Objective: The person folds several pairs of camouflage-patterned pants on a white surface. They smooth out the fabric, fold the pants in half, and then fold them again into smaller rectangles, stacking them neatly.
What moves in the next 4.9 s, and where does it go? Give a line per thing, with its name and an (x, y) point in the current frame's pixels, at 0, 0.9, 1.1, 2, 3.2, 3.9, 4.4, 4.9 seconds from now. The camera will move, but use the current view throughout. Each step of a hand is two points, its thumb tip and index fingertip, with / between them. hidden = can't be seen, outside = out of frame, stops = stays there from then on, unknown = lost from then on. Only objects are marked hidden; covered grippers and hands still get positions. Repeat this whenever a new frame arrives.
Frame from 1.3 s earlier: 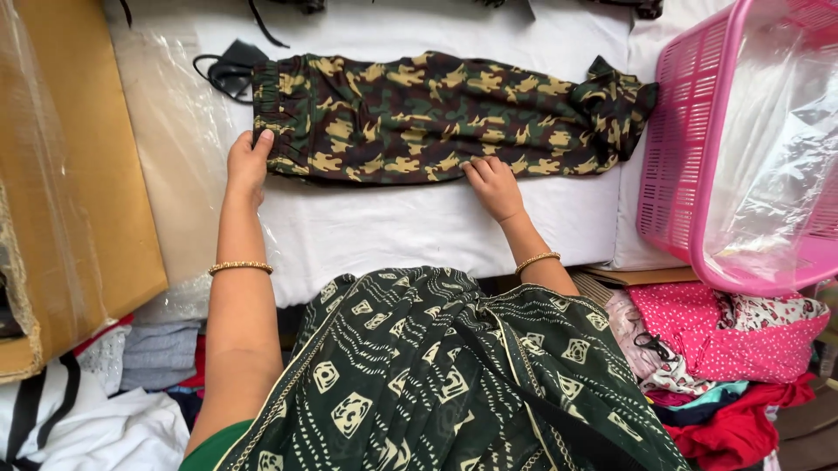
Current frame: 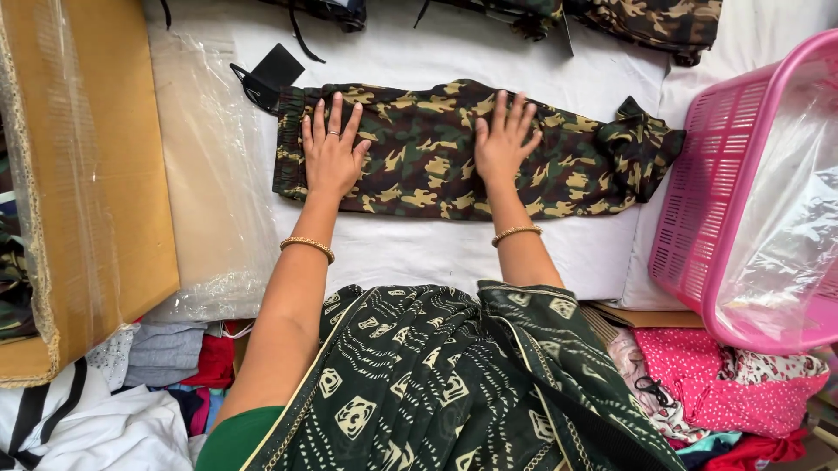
green camouflage pants: (458, 150) (448, 149) (453, 152) (453, 147) (502, 151) (573, 150) (447, 138) (444, 147)
left hand: (369, 142)/(359, 105) (282, 150)/(277, 147) (285, 141)/(267, 135) (351, 137)/(340, 98) (500, 167)/(508, 121) (556, 170)/(566, 141) (412, 128)/(417, 119) (422, 149)/(433, 111)
right hand: (472, 118)/(497, 90) (442, 133)/(450, 100) (422, 138)/(435, 106) (438, 124)/(449, 93) (735, 133)/(751, 121) outside (476, 210)/(479, 183) (469, 164)/(477, 132)

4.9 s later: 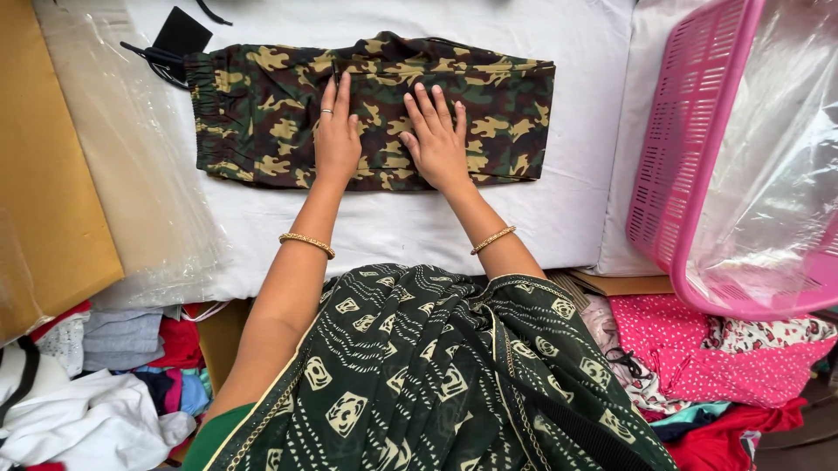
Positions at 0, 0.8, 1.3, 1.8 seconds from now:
green camouflage pants: (373, 114) (369, 120) (377, 119) (423, 118)
left hand: (350, 117)/(354, 73) (339, 119)/(329, 87) (399, 127)/(379, 69) (520, 126)/(524, 117)
right hand: (403, 131)/(407, 94) (355, 123)/(360, 108) (489, 131)/(520, 92) (645, 136)/(662, 111)

